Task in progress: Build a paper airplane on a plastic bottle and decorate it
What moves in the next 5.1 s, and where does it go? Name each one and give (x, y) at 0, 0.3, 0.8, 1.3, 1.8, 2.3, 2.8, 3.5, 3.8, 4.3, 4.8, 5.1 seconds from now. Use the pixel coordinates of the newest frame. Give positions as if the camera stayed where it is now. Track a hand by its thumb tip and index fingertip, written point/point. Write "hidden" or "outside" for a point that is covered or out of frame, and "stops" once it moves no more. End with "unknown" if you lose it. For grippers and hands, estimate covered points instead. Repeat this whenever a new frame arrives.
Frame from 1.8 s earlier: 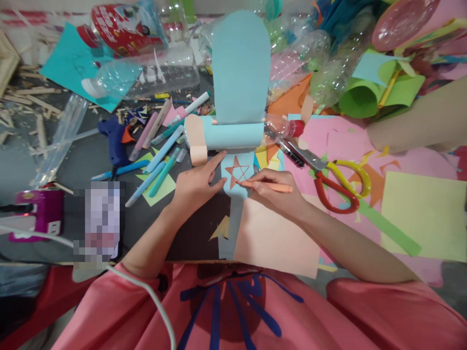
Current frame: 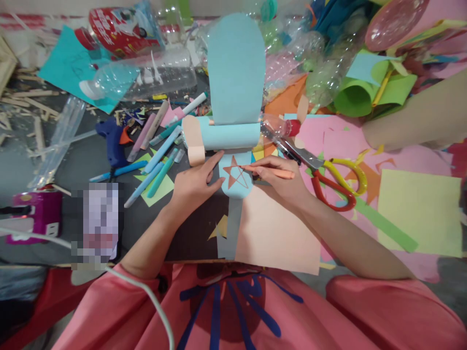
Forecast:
right hand: (252, 169)/(249, 170) (252, 169)/(251, 171) (253, 167)/(251, 170) (251, 170)/(251, 174) (253, 169)/(252, 174) (252, 171)/(252, 176) (256, 169)/(255, 175) (257, 165)/(257, 172) (257, 165)/(258, 174) (259, 165)/(257, 172) (259, 166)/(256, 172) (255, 167)/(251, 170)

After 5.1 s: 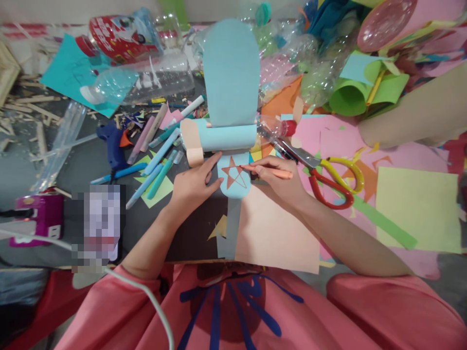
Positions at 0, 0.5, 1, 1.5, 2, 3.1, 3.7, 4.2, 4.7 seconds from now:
orange marker: (269, 171) (257, 175) (257, 178) (258, 173) (258, 179) (261, 173) (259, 178) (261, 173) (260, 179)
right hand: (253, 167)/(250, 171) (242, 174)/(239, 173) (240, 178)/(239, 179) (242, 171)/(239, 171) (241, 177)/(240, 179) (244, 170)/(242, 170) (243, 177)/(241, 180) (245, 171)/(243, 172) (244, 178)/(241, 182)

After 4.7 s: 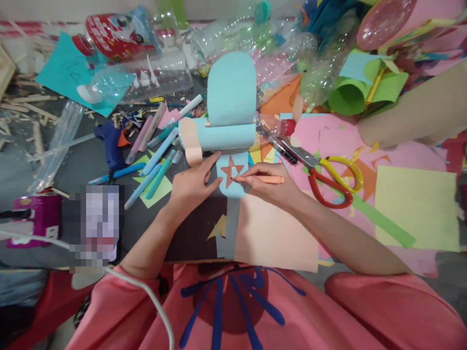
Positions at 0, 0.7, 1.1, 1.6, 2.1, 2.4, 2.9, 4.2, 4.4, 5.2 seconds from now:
right hand: (243, 178)/(241, 181) (245, 176)/(243, 178) (247, 171)/(246, 175) (244, 175)/(244, 179) (247, 169)/(246, 172) (246, 171)/(245, 173) (244, 179)/(243, 183) (245, 172)/(244, 172) stops

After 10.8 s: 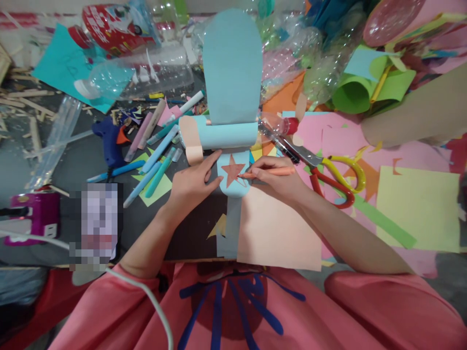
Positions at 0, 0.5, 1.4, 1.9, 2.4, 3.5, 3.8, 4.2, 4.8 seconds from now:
right hand: (247, 170)/(251, 178) (249, 171)/(254, 178) (251, 172)/(256, 179) (251, 173)/(254, 180) (251, 168)/(256, 175) (254, 171)/(258, 177) (254, 175)/(260, 183) (256, 171)/(261, 178) (258, 177)/(261, 184)

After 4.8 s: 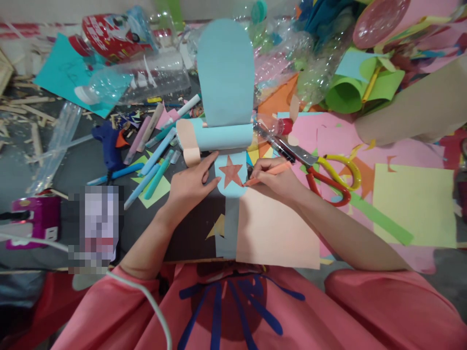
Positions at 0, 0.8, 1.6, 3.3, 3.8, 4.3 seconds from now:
orange marker: (268, 174) (306, 144) hidden (272, 190) (269, 186) (264, 175)
plastic bottle airplane with light blue paper wings: (228, 136) (228, 137) hidden (234, 144) (231, 140) (229, 143)
left hand: (213, 177)/(213, 155) (214, 177)/(213, 155) (209, 180)/(209, 158) (170, 143)/(165, 132) (201, 164)/(197, 151) (218, 177)/(219, 165)
right hand: (255, 177)/(258, 184) (280, 149)/(282, 143) unknown

